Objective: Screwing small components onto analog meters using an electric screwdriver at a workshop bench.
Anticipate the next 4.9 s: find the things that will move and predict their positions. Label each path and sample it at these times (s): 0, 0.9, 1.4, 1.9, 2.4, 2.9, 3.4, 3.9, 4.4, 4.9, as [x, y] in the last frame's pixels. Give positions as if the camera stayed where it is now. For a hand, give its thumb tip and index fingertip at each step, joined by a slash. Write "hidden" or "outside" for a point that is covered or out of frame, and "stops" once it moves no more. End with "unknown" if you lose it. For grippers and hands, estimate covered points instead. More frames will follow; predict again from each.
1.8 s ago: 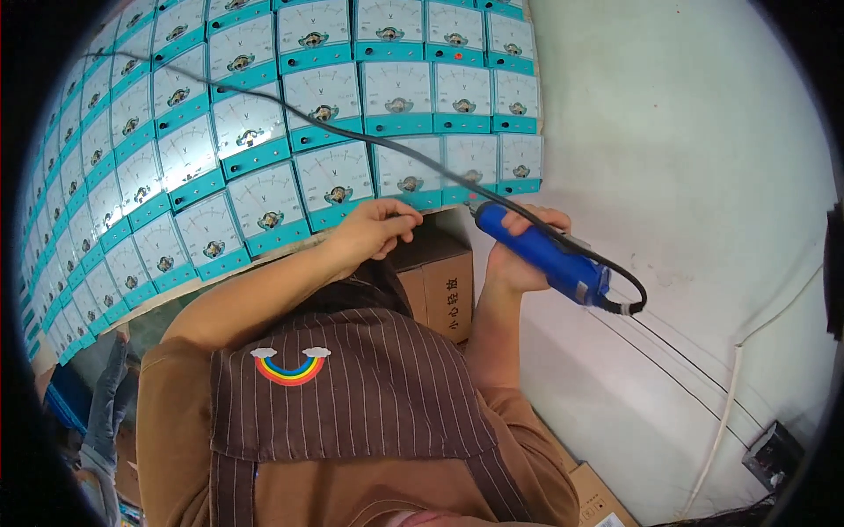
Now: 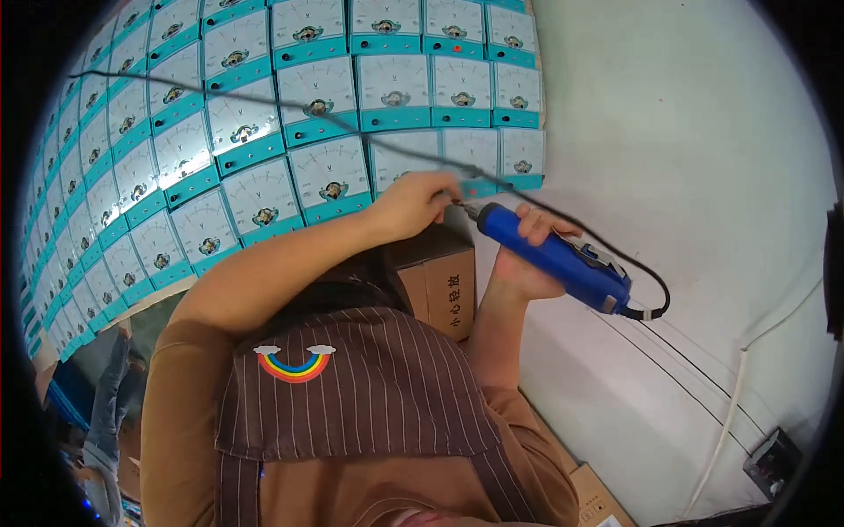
blue electric screwdriver: [549, 257] [526, 231] [494, 263] [458, 247] [490, 257] [386, 272] [322, 285] [327, 281] [253, 308] [278, 254]
left hand: [446, 200]/[457, 197] [392, 225]/[395, 235] [370, 223]/[378, 234] [344, 250]/[352, 258] [326, 233]/[325, 249] [282, 234]/[294, 251] [277, 257]/[282, 266] [252, 256]/[260, 270] [209, 273]/[223, 275] [216, 275]/[226, 281]
right hand: [583, 253]/[560, 224] [556, 230]/[528, 195] [543, 250]/[504, 239] [499, 250]/[449, 210] [541, 240]/[506, 226] [432, 264]/[374, 232] [331, 278]/[308, 238] [381, 246]/[312, 250] [252, 283]/[233, 277] [306, 217]/[247, 223]

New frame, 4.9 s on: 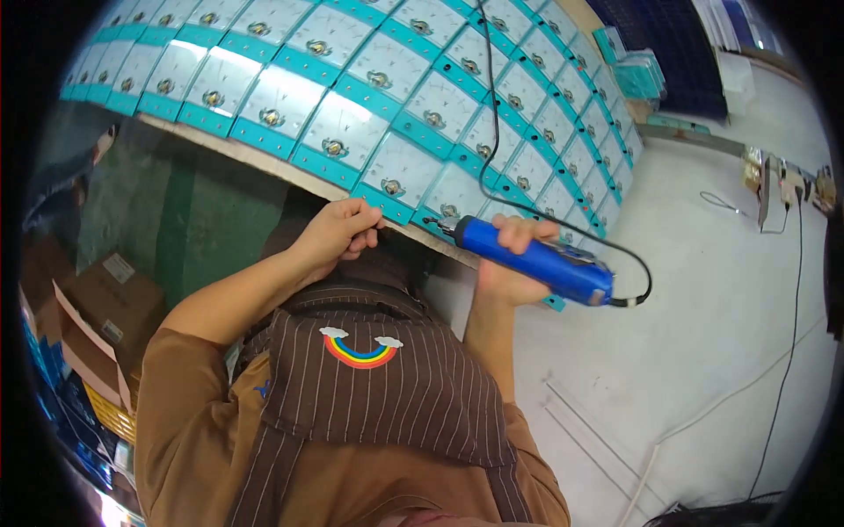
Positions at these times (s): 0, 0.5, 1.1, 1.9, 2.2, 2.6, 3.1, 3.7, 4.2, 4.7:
blue electric screwdriver: [531, 260] [482, 221] [439, 217] [459, 179] [398, 159] [370, 132] [329, 150] [413, 118] [431, 59] [372, 77]
left hand: [380, 212]/[379, 224] [350, 212]/[360, 223] [320, 220]/[336, 224] [331, 211]/[339, 219] [304, 193]/[316, 201] [293, 191]/[301, 192] [285, 198]/[296, 196] [299, 169]/[308, 182] [325, 151]/[341, 153] [320, 149]/[329, 153]
right hand: [570, 259]/[545, 233] [537, 191]/[478, 193] [483, 201]/[417, 186] [514, 142]/[448, 147] [462, 101]/[380, 123] [414, 75]/[347, 95] [361, 100]/[301, 130] [466, 66]/[404, 79] [492, 43]/[409, 24] [409, 43]/[345, 59]

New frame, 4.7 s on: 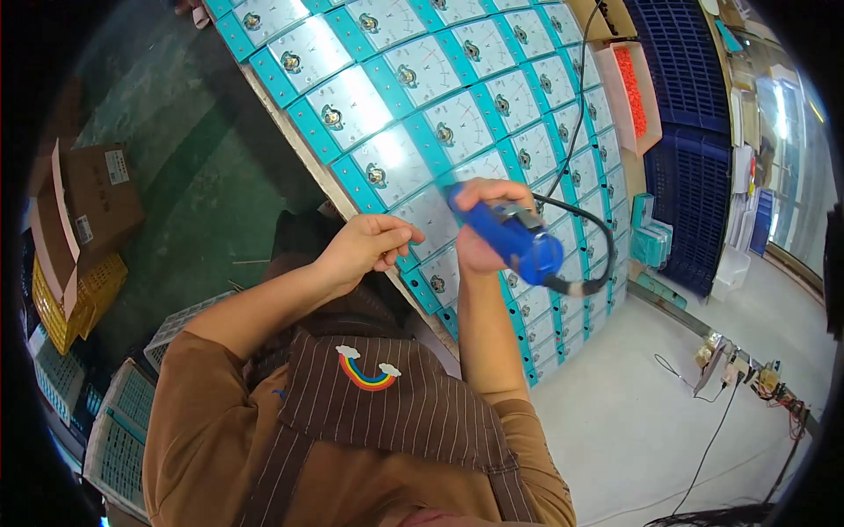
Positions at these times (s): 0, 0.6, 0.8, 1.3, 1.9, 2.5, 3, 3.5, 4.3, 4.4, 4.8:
blue electric screwdriver: [504, 232] [581, 243] [600, 202] [573, 170] [619, 305] [621, 380] [569, 325] [570, 331] [574, 329] [575, 330] [633, 324]
handful of small red caps: hidden hidden hidden hidden hidden hidden hidden hidden [653, 125] [654, 136] [585, 266]
left hand: [410, 233]/[412, 238] [457, 195]/[461, 210] [441, 211]/[446, 217] [418, 216]/[424, 218] [450, 282]/[454, 282] [510, 347]/[508, 345] [624, 135]/[617, 137] [628, 121]/[633, 116] [664, 119]/[668, 129] [662, 130]/[666, 140] [596, 256]/[595, 264]
right hand: [546, 230]/[489, 194] [622, 246]/[601, 222] [634, 215]/[609, 171] [603, 181]/[567, 142] [640, 307]/[635, 289] [634, 377]/[633, 368] [581, 323]/[578, 314] [578, 330]/[576, 320] [583, 333]/[580, 322] [585, 331]/[582, 320] [644, 329]/[647, 314]

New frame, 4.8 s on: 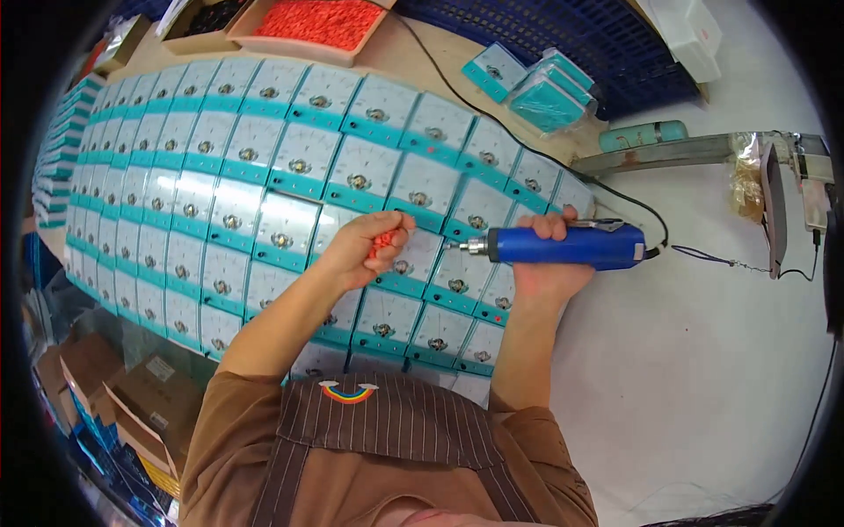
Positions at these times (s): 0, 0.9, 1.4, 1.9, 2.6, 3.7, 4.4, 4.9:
blue electric screwdriver: [562, 245] [435, 128] [345, 67] [387, 62] [369, 72] [443, 104] [467, 100] [475, 114]
handful of small red caps: [384, 241] [316, 218] [311, 217] [294, 193] [304, 201] [329, 199] [332, 202] [355, 202]
left hand: [392, 214]/[408, 221] [316, 185]/[337, 189] [316, 185]/[330, 189] [294, 163]/[305, 168] [302, 173]/[320, 170] [329, 169]/[340, 176] [336, 171]/[344, 181] [357, 176]/[374, 179]
right hand: [597, 234]/[571, 213] [489, 96]/[419, 85] [372, 38]/[320, 53] [419, 27]/[371, 32] [404, 42]/[346, 51] [486, 84]/[424, 69] [502, 79]/[455, 68] [522, 100]/[459, 76]

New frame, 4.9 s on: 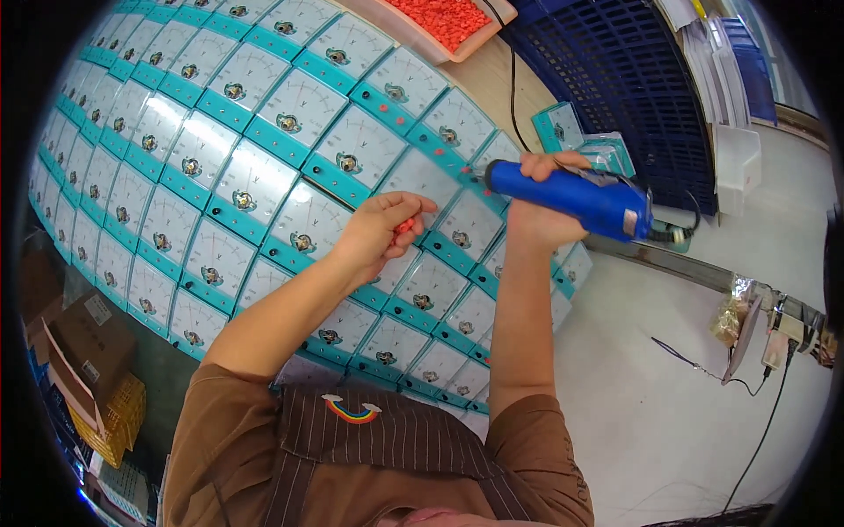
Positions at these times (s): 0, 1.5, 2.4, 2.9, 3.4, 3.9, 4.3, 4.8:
blue electric screwdriver: [567, 198] [580, 239] [590, 301] [591, 265] [606, 275] [603, 303] [591, 269] [603, 310]
handful of small red caps: [404, 227] [426, 247] [473, 277] [459, 268] [458, 273] [466, 279] stops
left hand: [415, 200]/[430, 208] [439, 220]/[450, 231] [497, 255]/[487, 267] [473, 244]/[477, 258] [483, 245]/[482, 257] [491, 251]/[494, 264] [483, 257]/[485, 270] [491, 258]/[487, 270]
right hand: [612, 205]/[571, 156] [617, 248]/[588, 206] [611, 297]/[609, 285] [616, 275]/[600, 240] [627, 280]/[616, 253] [623, 303]/[618, 280] [615, 279]/[601, 244] [625, 310]/[623, 297]

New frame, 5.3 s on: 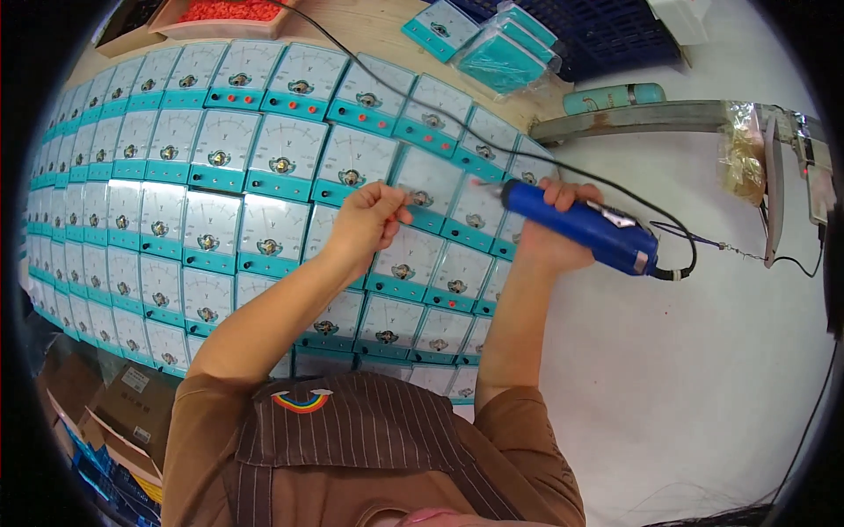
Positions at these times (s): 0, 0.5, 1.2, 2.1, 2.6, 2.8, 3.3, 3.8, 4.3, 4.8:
blue electric screwdriver: [578, 227] [545, 183] [555, 180] [583, 224] [559, 190] [567, 190] [572, 261] [591, 218] [609, 240] [576, 284]
handful of small red caps: [388, 224] [388, 236] [386, 237] [402, 225] [419, 233] [426, 236] [443, 244] [420, 255] [415, 254] [447, 234]
left hand: [401, 189]/[404, 203] [408, 207]/[414, 221] [404, 209]/[410, 222] [419, 190]/[428, 202] [417, 206]/[425, 217] [430, 213]/[431, 226] [458, 225]/[458, 238] [436, 232]/[437, 248] [438, 223]/[436, 239] [473, 229]/[463, 244]
right hand: [615, 231]/[590, 190] [581, 188]/[546, 153] [591, 183]/[555, 152] [615, 228]/[590, 190] [592, 195]/[555, 163] [602, 198]/[567, 163] [612, 259]/[588, 239] [621, 229]/[599, 193] [638, 251]/[623, 216] [612, 283]/[590, 266]

